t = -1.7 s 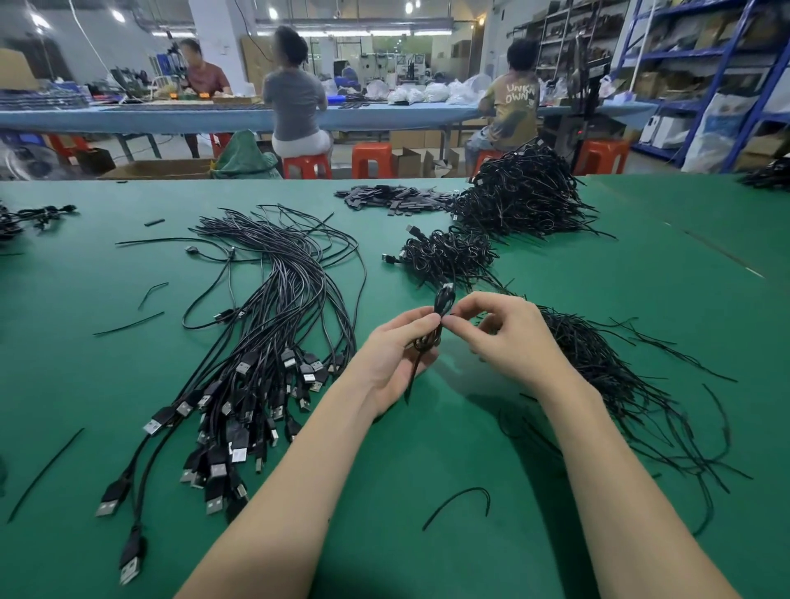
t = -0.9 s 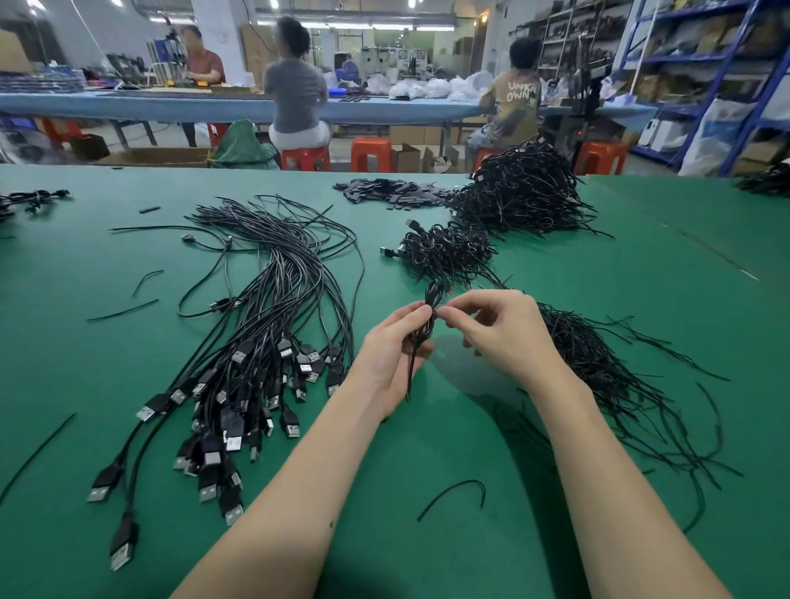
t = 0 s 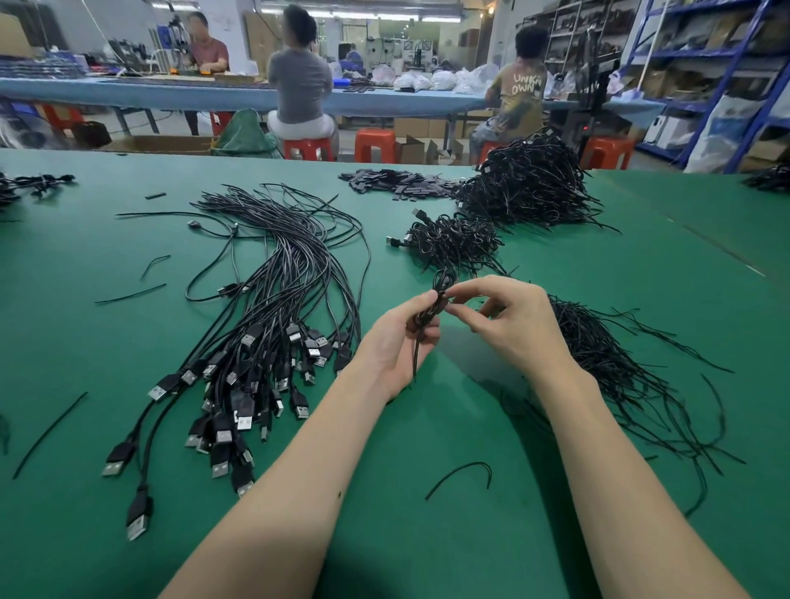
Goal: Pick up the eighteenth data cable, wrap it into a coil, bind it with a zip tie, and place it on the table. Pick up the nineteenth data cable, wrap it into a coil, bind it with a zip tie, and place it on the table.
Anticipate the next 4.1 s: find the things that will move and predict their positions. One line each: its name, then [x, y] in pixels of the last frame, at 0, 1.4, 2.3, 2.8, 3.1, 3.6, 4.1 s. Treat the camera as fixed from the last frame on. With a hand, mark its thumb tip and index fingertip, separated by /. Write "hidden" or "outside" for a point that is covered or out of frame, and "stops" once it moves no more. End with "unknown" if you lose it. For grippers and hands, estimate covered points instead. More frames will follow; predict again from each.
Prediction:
black USB data cable: hidden hidden hidden [370, 360] [413, 318] [419, 272] [416, 305]
black zip tie: [444, 300] [435, 281] hidden hidden hidden hidden hidden
left hand: [437, 299]/[444, 302] [429, 282]/[425, 277] [417, 294]/[429, 313] [381, 270]/[387, 294] [410, 280]/[426, 325] [402, 215]/[416, 241] [323, 215]/[324, 222]
right hand: [446, 307]/[445, 293] [440, 285]/[436, 290] [439, 314]/[430, 311] [361, 374]/[385, 363] [424, 314]/[417, 309] [445, 248]/[392, 285] [426, 294]/[406, 302]

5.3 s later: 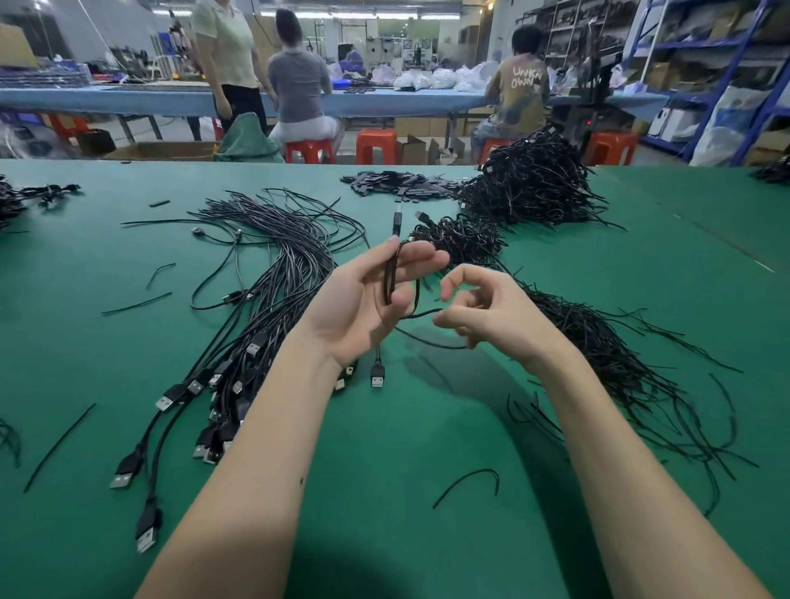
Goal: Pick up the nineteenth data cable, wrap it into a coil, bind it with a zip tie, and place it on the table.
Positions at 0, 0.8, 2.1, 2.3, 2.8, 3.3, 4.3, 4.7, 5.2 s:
black USB data cable: [397, 282] [451, 301] [377, 269] [435, 311] [403, 290] [438, 281] [447, 288] [426, 307] [422, 297]
left hand: [399, 241]/[434, 254] [422, 258]/[425, 288] [387, 227]/[414, 248] [442, 287]/[456, 321] [391, 238]/[401, 255] [429, 250]/[444, 277] [433, 293]/[434, 298] [415, 314]/[416, 319] [411, 304]/[411, 309]
right hand: [435, 319]/[445, 302] [443, 288]/[438, 271] [478, 289]/[486, 293] [493, 259]/[489, 245] [437, 301]/[426, 300] [447, 259]/[448, 254] [467, 266]/[462, 277] [502, 346]/[501, 346] [495, 278]/[490, 279]

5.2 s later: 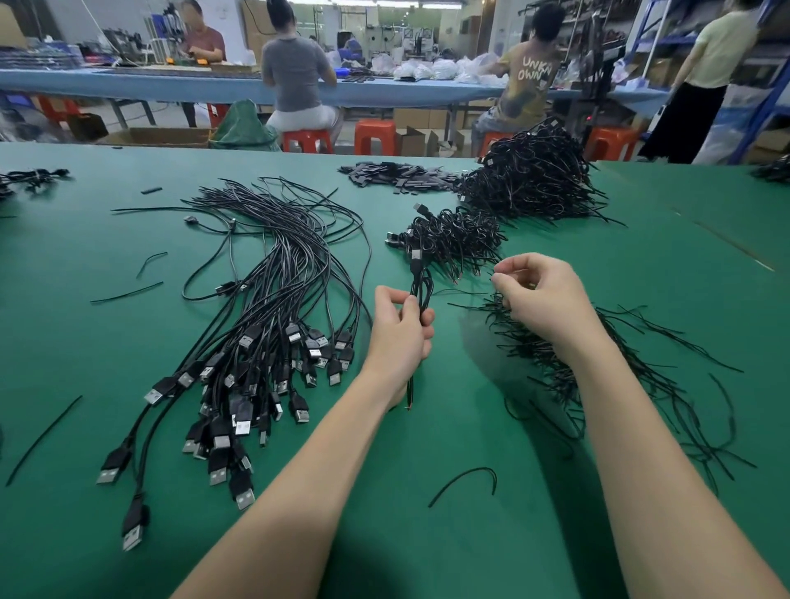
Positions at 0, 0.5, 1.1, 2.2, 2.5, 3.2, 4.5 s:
black USB data cable: [421, 291] [424, 296] [426, 294] [448, 314] [423, 308] [426, 294] [407, 291]
black zip tie: [475, 278] [452, 274] [432, 295] [447, 300] [445, 293] [443, 274] [423, 273]
left hand: [410, 298]/[410, 304] [412, 303]/[412, 308] [411, 283]/[412, 300] [450, 307]/[444, 316] [435, 299]/[437, 297] [438, 287]/[437, 279] [418, 267]/[397, 265]
right hand: [497, 273]/[492, 274] [468, 263]/[470, 253] [439, 294]/[440, 292] [451, 297]/[454, 299] [444, 299]/[444, 307] [443, 276]/[449, 284] [435, 282]/[434, 262]

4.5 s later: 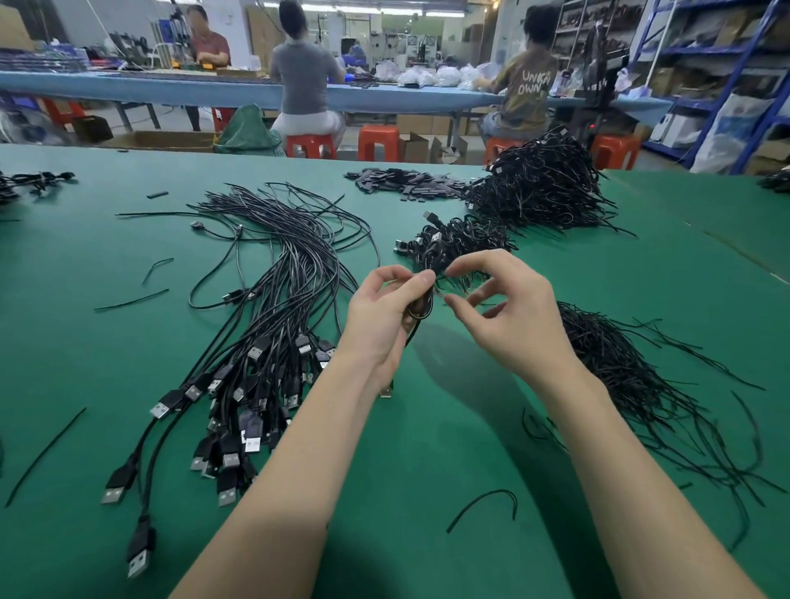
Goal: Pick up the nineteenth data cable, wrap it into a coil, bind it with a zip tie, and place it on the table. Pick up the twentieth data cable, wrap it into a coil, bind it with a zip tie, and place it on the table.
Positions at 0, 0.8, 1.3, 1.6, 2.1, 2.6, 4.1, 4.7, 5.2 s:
black USB data cable: [421, 303] [420, 301] [419, 303] [417, 305] [413, 305] [415, 305] [438, 254] hidden hidden
black USB data cable: hidden hidden hidden hidden hidden hidden [386, 346] [386, 359] [487, 291]
left hand: [433, 278]/[412, 276] [433, 276]/[413, 276] [432, 278]/[412, 276] [430, 279]/[412, 279] [428, 277]/[406, 274] [427, 282]/[412, 286] [432, 256]/[421, 256] [404, 274]/[418, 300] [481, 296]/[460, 344]
right hand: [450, 294]/[450, 274] [448, 299]/[446, 270] [441, 288]/[448, 275] [437, 296]/[444, 283] [442, 290]/[440, 295] [440, 298]/[440, 285] [435, 314]/[428, 327] [372, 376]/[403, 364] [497, 263]/[483, 275]

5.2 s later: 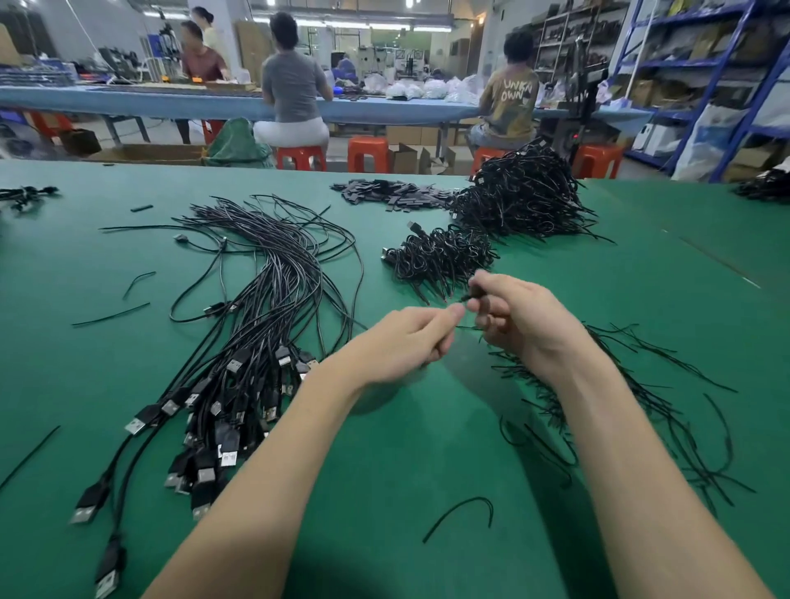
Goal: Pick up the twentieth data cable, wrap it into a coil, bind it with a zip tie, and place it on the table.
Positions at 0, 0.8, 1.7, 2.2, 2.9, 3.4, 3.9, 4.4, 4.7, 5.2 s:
black USB data cable: [464, 300] [422, 350] [396, 301] [422, 278] [405, 347] [405, 294] [417, 305] [429, 287] [435, 283] [439, 292]
left hand: [457, 305]/[438, 353] [311, 234]/[317, 260] [403, 260]/[451, 277] [414, 270]/[430, 289] [431, 313]/[443, 365] [384, 257]/[425, 271] [407, 258]/[400, 287] [417, 281]/[421, 293] [433, 291]/[435, 301] [427, 292]/[423, 303]
right hand: [473, 272]/[460, 285] [442, 371]/[430, 389] [424, 343]/[441, 337] [438, 292]/[449, 286] [441, 316]/[454, 311] [417, 328]/[416, 324] [439, 289]/[426, 291] [437, 287]/[436, 285] [442, 282]/[433, 280] [459, 279]/[451, 311]

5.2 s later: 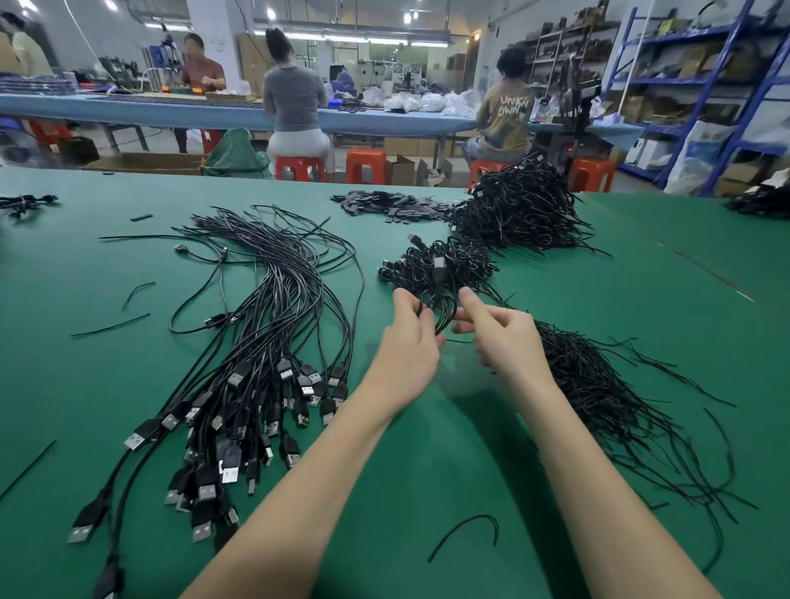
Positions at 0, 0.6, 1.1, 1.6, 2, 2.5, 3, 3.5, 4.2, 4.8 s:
black USB data cable: [441, 306] [432, 328] [424, 331] [423, 331] [418, 327] [421, 325] [402, 318] [420, 311] [442, 345] [412, 317]
black zip tie: hidden hidden [502, 319] [492, 316] [502, 312] [477, 299] [411, 310] [431, 322] [445, 334] [426, 303]
left hand: [430, 306]/[425, 317] [419, 316]/[415, 337] [412, 319]/[418, 337] [413, 317]/[417, 339] [401, 320]/[417, 338] [399, 322]/[403, 323] [396, 305]/[394, 308] [417, 303]/[410, 308] [439, 344]/[433, 350] [423, 309]/[423, 308]
right hand: [461, 293]/[452, 325] [487, 325]/[503, 341] [519, 310]/[510, 303] [517, 296]/[514, 300] [532, 286]/[523, 288] [496, 293]/[500, 289] [422, 316]/[424, 316] [437, 334]/[435, 330] [447, 328]/[447, 328] [425, 305]/[428, 308]

